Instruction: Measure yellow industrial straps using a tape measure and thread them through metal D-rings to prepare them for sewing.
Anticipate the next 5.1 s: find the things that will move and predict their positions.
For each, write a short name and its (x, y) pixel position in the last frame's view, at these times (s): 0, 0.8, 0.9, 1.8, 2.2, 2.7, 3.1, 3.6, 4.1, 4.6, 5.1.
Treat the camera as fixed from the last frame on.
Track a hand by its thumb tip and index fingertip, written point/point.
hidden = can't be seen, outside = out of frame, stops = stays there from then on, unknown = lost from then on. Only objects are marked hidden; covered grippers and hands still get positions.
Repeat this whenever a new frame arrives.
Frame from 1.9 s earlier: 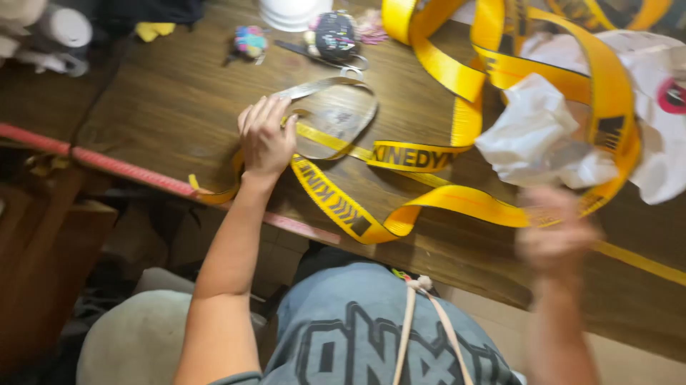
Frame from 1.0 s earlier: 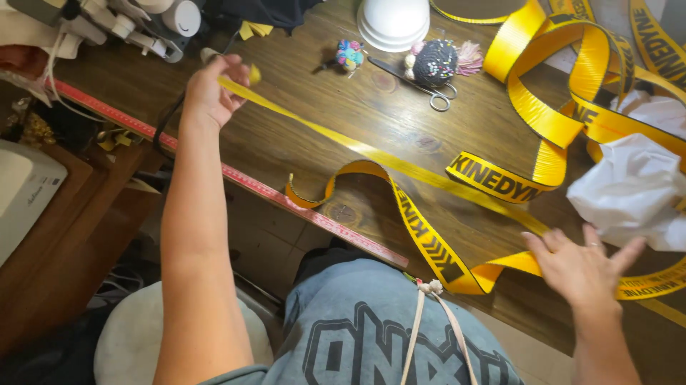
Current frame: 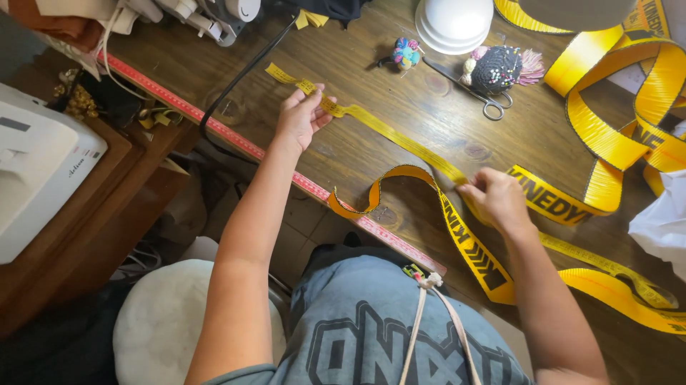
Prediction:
yellow tape measure: (429, 157) (504, 229) stops
yellow Kinedyne strap: (573, 279) (573, 279) (479, 259) (357, 158) (353, 160) (350, 158) (351, 157) (366, 169) (384, 179) (377, 175) (419, 214)
left hand: (320, 89)/(322, 86) (346, 220)/(358, 169) (337, 222)/(345, 204) (316, 121)/(303, 118) (311, 115)/(301, 117) (310, 116)/(298, 117) (309, 116)/(297, 118) (342, 145)/(336, 142) (352, 151)/(357, 141) (351, 144)/(338, 131) (383, 129)/(385, 128)
right hand: (462, 191)/(473, 188) (470, 212)/(485, 185) (421, 202)/(426, 157) (372, 159)/(350, 146) (381, 160)/(353, 149) (377, 153)/(349, 136) (375, 150)/(353, 135) (376, 154)/(354, 140) (384, 146)/(376, 149) (372, 162)/(375, 145) (390, 169)/(397, 160)

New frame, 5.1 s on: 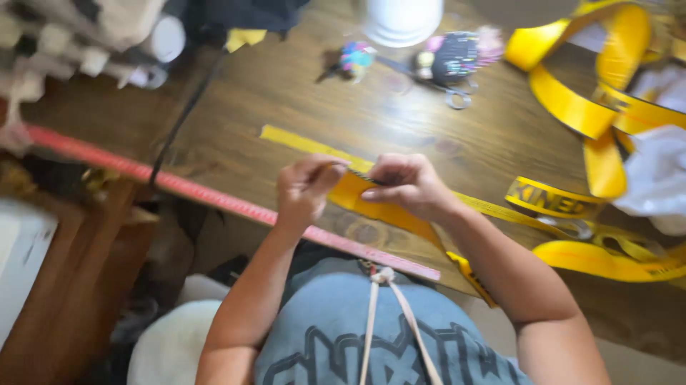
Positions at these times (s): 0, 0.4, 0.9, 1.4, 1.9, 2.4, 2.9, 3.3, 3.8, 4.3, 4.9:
yellow Kinedyne strap: (402, 217) (481, 273) (633, 300) (624, 316) outside outside outside (684, 299) (610, 310) (617, 329) (589, 307)
yellow Kinedyne strap: (547, 64) (547, 64) (547, 64) (556, 83) (523, 60) stops
white plastic bag: (656, 171) (656, 171) (656, 171) (656, 171) (670, 138) (670, 139) (657, 144) (674, 136) (682, 143) (680, 132) (680, 132)
metal hook ring: hidden hidden hidden hidden hidden hidden hidden hidden hidden (625, 294) (579, 234)
left hand: (342, 163)/(344, 161) (426, 166)/(451, 168) (485, 170)/(500, 173) (486, 196)/(498, 206) (539, 230)/(543, 234) (541, 233)/(544, 239) (552, 226)/(555, 233) (549, 213)/(564, 220) (525, 195)/(540, 203) (519, 173)/(539, 180) (498, 174)/(518, 180)
right hand: (360, 199)/(365, 187) (438, 203)/(446, 190) outside (613, 153)/(607, 151) outside outside outside outside outside (631, 316)/(663, 274) (584, 246)/(615, 217)

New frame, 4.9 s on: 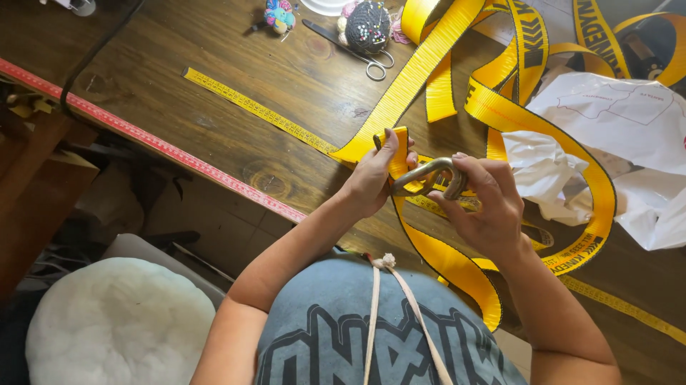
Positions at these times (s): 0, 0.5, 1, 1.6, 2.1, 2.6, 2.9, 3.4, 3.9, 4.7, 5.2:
yellow Kinedyne strap: (456, 267) (452, 271) (449, 269) (429, 262) (388, 226) (383, 218) (374, 209) (366, 195) (355, 191) (345, 213) (338, 212)
metal hook ring: (431, 176) (431, 151) (417, 141) (377, 131) (270, 141) (263, 141) (256, 135) (242, 131) (237, 133) (252, 139) (250, 139)
left hand: (388, 129)/(412, 143) (427, 189)/(427, 164) (403, 205)/(416, 206) (394, 173)/(406, 185) (307, 146)/(319, 131) (311, 154)/(308, 130) (306, 158)/(296, 145) (295, 147)/(291, 144) (293, 144)/(276, 160) (293, 147)/(290, 154) (297, 159)/(291, 154)
right hand: (437, 191)/(458, 159) (428, 166)/(456, 134) (414, 146)/(439, 104) (363, 106)/(372, 100) (337, 166)/(329, 151) (322, 161)/(320, 158) (344, 125)/(334, 116) (357, 31)/(365, 17) (339, 29)/(347, 33) (309, 152)/(313, 151) (307, 157)/(310, 158)

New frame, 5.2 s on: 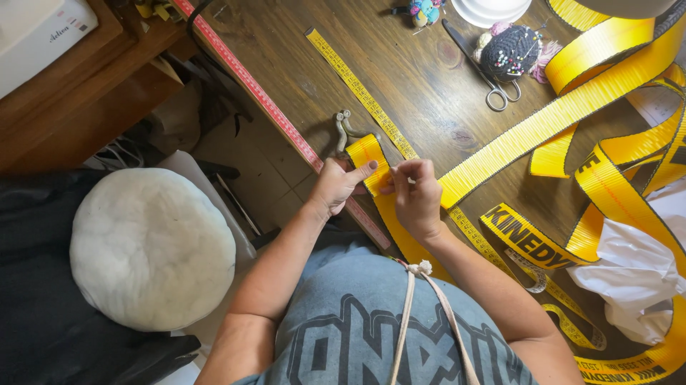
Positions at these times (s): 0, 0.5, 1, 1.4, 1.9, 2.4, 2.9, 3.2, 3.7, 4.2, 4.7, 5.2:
yellow Kinedyne strap: (402, 233) (400, 236) (400, 237) (401, 238) (400, 236) (400, 238) (409, 234) (392, 200) (315, 79) (309, 74) (345, 131) (361, 145)
metal hook ring: (345, 128) (347, 129) (349, 131) (352, 130) (353, 128) (354, 131) (320, 112) (270, 73) (288, 37) (274, 13) stops
sewing pin: (391, 169) (386, 174) (389, 174) (383, 178) (377, 181) (369, 169) (362, 158) hidden hidden hidden hidden hidden
left hand: (382, 166)/(376, 157) (382, 171)/(378, 165) (376, 176)/(375, 171) (378, 175)/(377, 169) (373, 171)/(373, 162) (376, 170)/(374, 164) (324, 132)/(324, 128) (293, 85)/(283, 74) (280, 29)/(280, 22) (272, 30)/(273, 10) (308, 94)/(318, 46) (307, 88)/(315, 43)
right hand: (395, 169)/(398, 172) (392, 167)/(395, 171) (389, 166)/(395, 171) (381, 180)/(395, 170) (372, 185)/(389, 168) (366, 189)/(385, 170) (368, 167)/(368, 170) (339, 109)/(341, 108) (325, 76)/(329, 79) (321, 79)/(329, 81) (367, 176)/(383, 166) (387, 205)/(414, 205)

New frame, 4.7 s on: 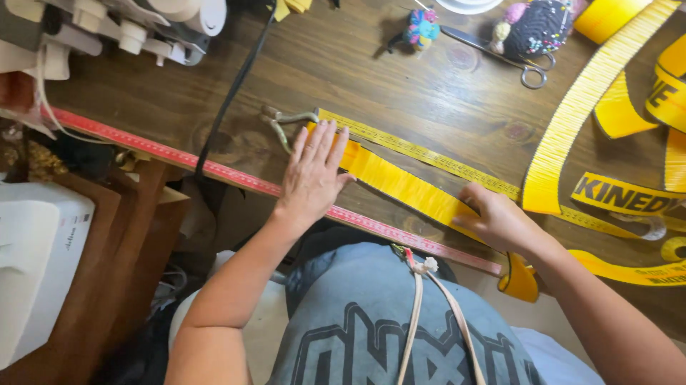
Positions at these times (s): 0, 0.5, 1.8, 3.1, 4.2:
yellow tape measure: (472, 176) (472, 176) (426, 145) (437, 154) (390, 193)
yellow Kinedyne strap: (413, 192) (438, 199) (417, 169) (419, 175) (490, 218)
left hand: (358, 178)/(346, 131) (350, 169)/(339, 126) (276, 128)/(264, 131) (277, 119)/(264, 109) (270, 114)/(258, 108)
right hand: (454, 221)/(459, 200) (497, 244)/(519, 227) (295, 121)/(284, 111) (302, 131)/(303, 111) (601, 253)/(621, 233)

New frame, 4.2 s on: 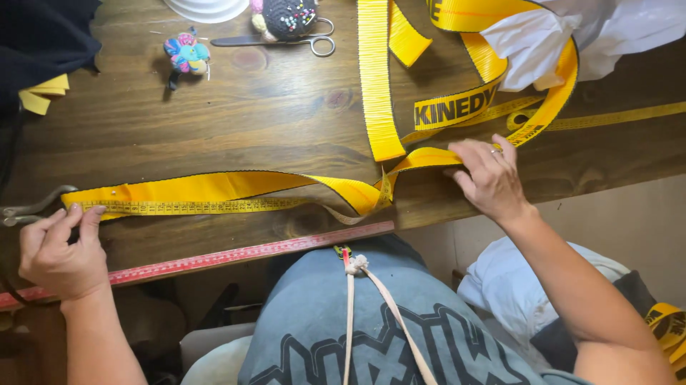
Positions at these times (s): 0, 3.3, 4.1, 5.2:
yellow tape measure: (289, 203) hidden (327, 178) (312, 220)
yellow Kinedyne strap: (348, 190) hidden (303, 221) (228, 236)
right hand: (452, 171)/(452, 147) (493, 198)/(499, 183) (333, 254)/(346, 221) (279, 286)/(281, 279)

